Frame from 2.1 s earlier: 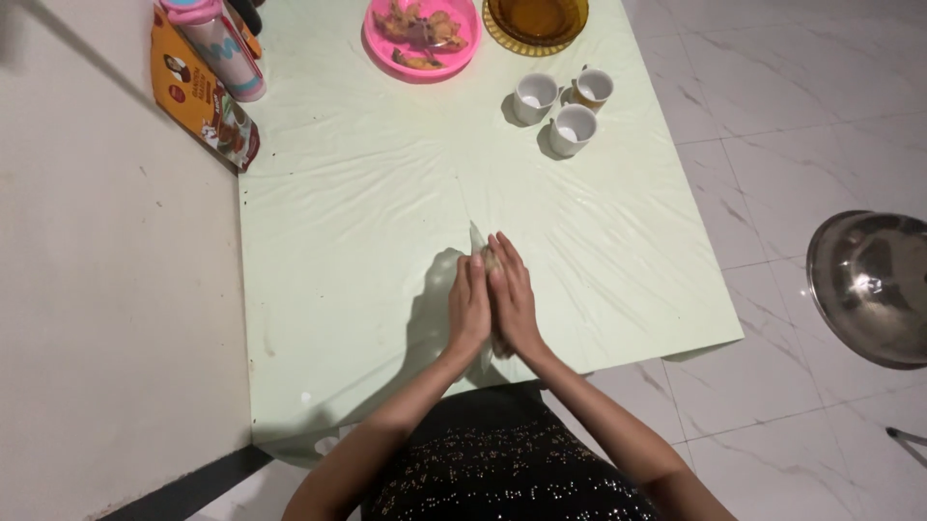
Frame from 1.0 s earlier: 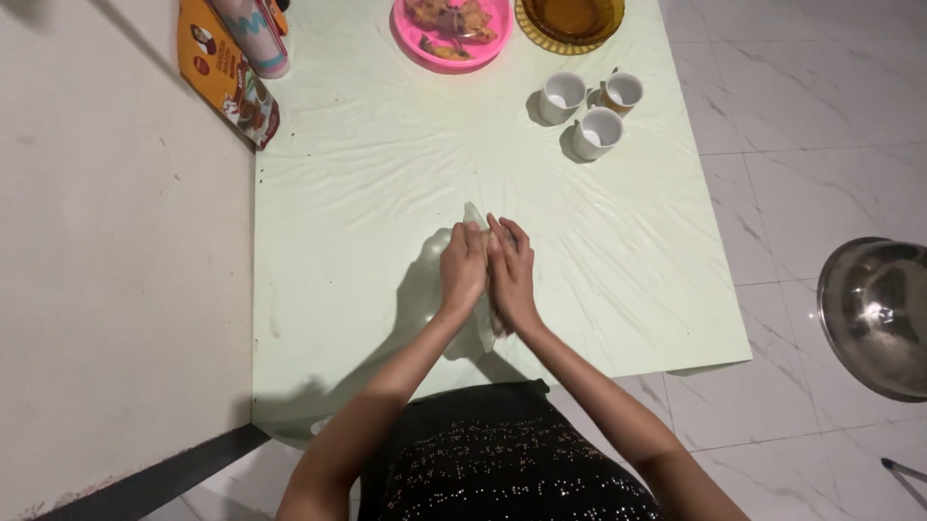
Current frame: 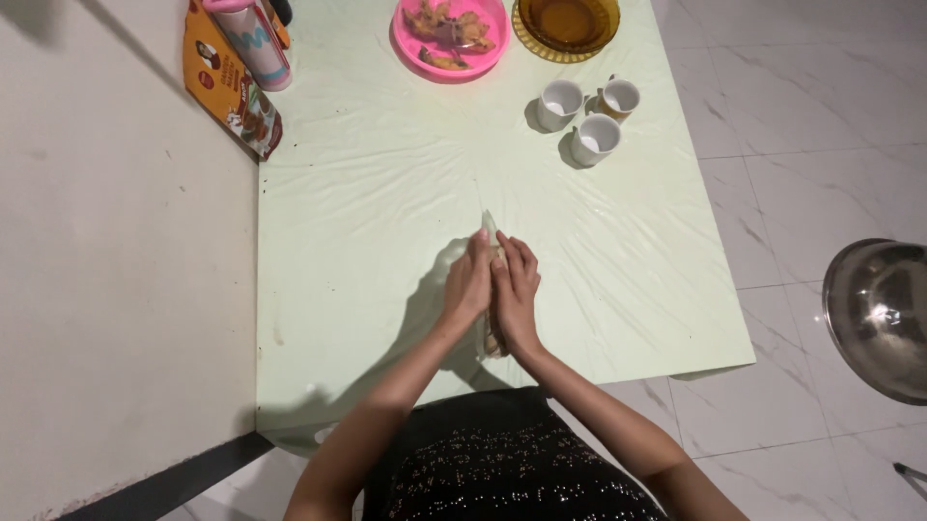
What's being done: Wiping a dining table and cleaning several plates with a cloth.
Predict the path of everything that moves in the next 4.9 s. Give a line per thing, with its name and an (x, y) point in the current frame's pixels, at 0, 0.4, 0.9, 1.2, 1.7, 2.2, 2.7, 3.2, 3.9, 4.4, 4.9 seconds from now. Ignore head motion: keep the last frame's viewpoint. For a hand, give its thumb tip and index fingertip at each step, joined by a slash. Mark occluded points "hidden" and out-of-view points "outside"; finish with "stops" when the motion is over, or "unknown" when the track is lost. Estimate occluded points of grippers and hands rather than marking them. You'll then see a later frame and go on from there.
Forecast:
clear scalloped glass plate: (488, 284) (493, 291) (481, 288) (527, 302) (489, 301) (478, 306) stops
folded brown floral cloth: (495, 304) (510, 254) (505, 332) (548, 347) (603, 327) (595, 321) (506, 323) (486, 336) (473, 336) (476, 349) (492, 346)
left hand: (478, 235)/(480, 236) (504, 272)/(495, 250) (480, 278)/(471, 251) (533, 307)/(539, 276) (471, 345)/(503, 339) (450, 370)/(466, 336) (467, 336)/(460, 313) (464, 341)/(470, 330) (434, 313)/(452, 308) (437, 306)/(465, 303) (509, 333)/(512, 320)
right hand: (498, 265)/(498, 240) (505, 216)/(500, 203) (516, 290)/(507, 295) (554, 314)/(532, 323) (630, 309)/(599, 300) (592, 307)/(616, 284) (532, 298)/(508, 300) (498, 326)/(492, 298) (489, 337)/(498, 289) (484, 342)/(478, 326) (509, 335)/(495, 316)

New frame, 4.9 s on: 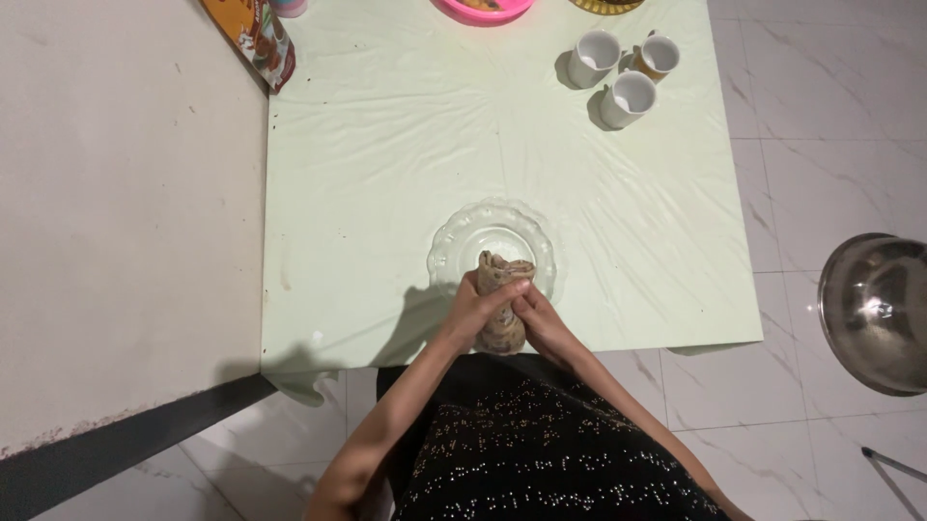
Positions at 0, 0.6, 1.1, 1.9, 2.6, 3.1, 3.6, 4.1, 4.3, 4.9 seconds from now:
folded brown floral cloth: (501, 302) (499, 321) (487, 293) (452, 231) (500, 195) (493, 197) (440, 231) (504, 201) (487, 213) (524, 296)
left hand: (523, 288)/(524, 277) (494, 274)/(494, 254) (463, 262)/(466, 259) (458, 324)/(430, 257) (459, 320)/(438, 259) (459, 321)/(437, 258) (459, 321)/(425, 258) (459, 318)/(429, 249) stops
right hand: (519, 293)/(503, 275) (506, 289)/(495, 274) (480, 313)/(490, 271) (468, 251)/(462, 220) (504, 228)/(499, 180) (491, 227)/(475, 190) (442, 261)/(432, 222) (485, 226)/(507, 182) (470, 255)/(477, 203) (532, 322)/(500, 297)

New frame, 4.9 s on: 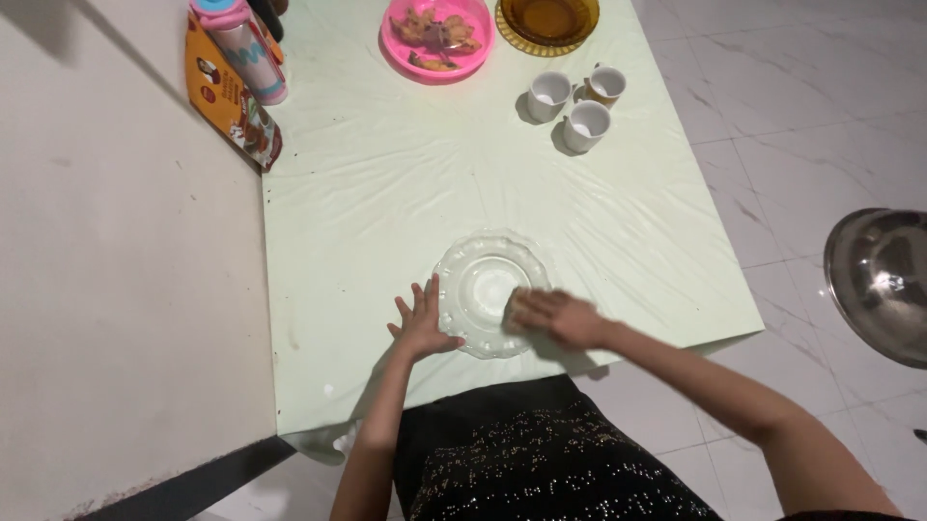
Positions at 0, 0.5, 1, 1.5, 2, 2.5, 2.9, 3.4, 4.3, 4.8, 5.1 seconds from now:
clear scalloped glass plate: (494, 294) (495, 293) (497, 292) (497, 292) (483, 299) (518, 392) (665, 457) (830, 460) (894, 183) (854, 83) (771, 18)
folded brown floral cloth: (524, 310) (476, 281) (562, 315) (571, 281) stops
left hand: (466, 347)/(433, 276) (465, 348)/(433, 276) (467, 348)/(433, 277) (469, 351)/(437, 281) (457, 352)/(429, 282) (497, 340)/(493, 326) (648, 380)/(639, 401) (767, 381)/(771, 398) (833, 158)/(830, 171) (782, 93)/(786, 99) (708, 30)/(711, 36)
right hand: (539, 335)/(504, 316) (489, 307)/(465, 283) (569, 342)/(534, 316) (549, 314)/(571, 284) (518, 341)/(538, 329) (554, 443)/(566, 436) (705, 519)/(697, 507) (902, 504)/(871, 487) outside (901, 43)/(866, 50) outside

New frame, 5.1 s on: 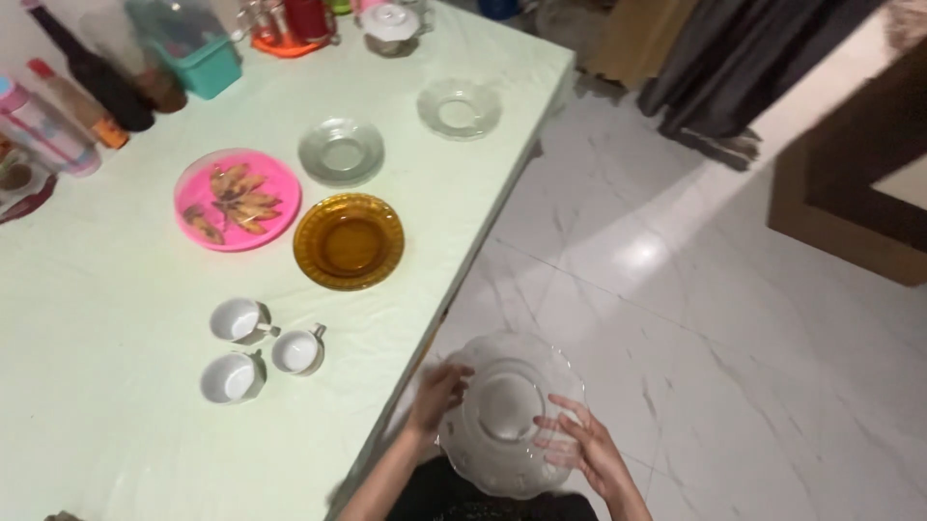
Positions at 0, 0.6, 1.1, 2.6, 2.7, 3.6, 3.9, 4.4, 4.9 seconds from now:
clear scalloped glass plate: (508, 412) (440, 224) (436, 119) (298, 217) (289, 210) (338, 187) (350, 197) (342, 155) (342, 155)
stack of amber glass plates: (348, 242) (348, 242) (343, 198) (124, 380) (87, 377) (59, 362) (50, 357) (51, 285) (51, 285)
pink plate of small bananas: (237, 200) (237, 200) (237, 200) (237, 200) (237, 200) (237, 200) (237, 200) (237, 200) (196, 146)
stack of small grey glass dishes: (340, 151) (340, 151) (340, 151) (340, 151) (340, 151) (340, 151) (340, 151) (340, 151) (313, 116)
left hand: (456, 369)/(468, 376) (363, 279)/(370, 271) (364, 229)/(348, 235) (171, 436)/(133, 446) (137, 439)/(99, 448) unknown
right hand: (563, 415)/(551, 399) (490, 225)/(479, 220) (474, 124)/(465, 126) (381, 208)/(376, 215) (379, 211)/(376, 219) (410, 209)/(405, 213) (414, 213)/(405, 213) (362, 140)/(363, 138) (348, 128)/(351, 128)

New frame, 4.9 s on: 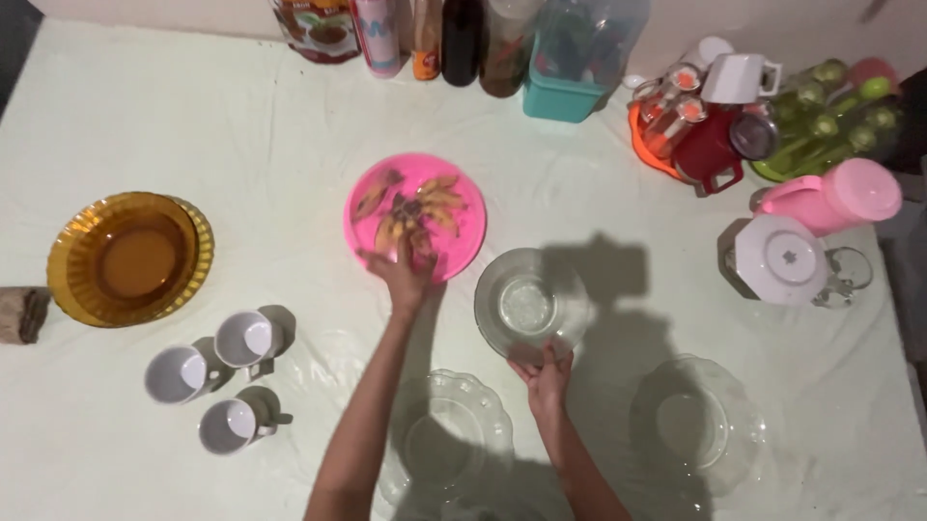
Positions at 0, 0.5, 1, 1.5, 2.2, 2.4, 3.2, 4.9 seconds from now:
clear scalloped glass plate: (440, 441) (440, 441) (440, 441) (448, 447) (467, 431) (469, 425) (472, 430) (435, 505)
pink plate of small bananas: (414, 219) (435, 222) (379, 240) stops
stack of small grey glass dishes: (530, 304) (563, 279) (520, 290) stops
clear wavy-rimmed glass dish: (697, 426) (697, 426) (697, 426) (668, 408) (663, 407) (667, 408) (677, 412) outside
left hand: (438, 256)/(404, 226) (415, 277)/(405, 241) (356, 451)/(353, 441) (376, 453)/(386, 452) (409, 452)/(408, 433) (421, 456)/(417, 437) (419, 457)/(418, 443) unknown
right hand: (547, 343)/(556, 336) (578, 321)/(581, 314) (627, 438)/(607, 430) (635, 432)/(625, 427) (628, 418)/(617, 409) (635, 426)/(619, 412) (644, 429)/(635, 422) outside

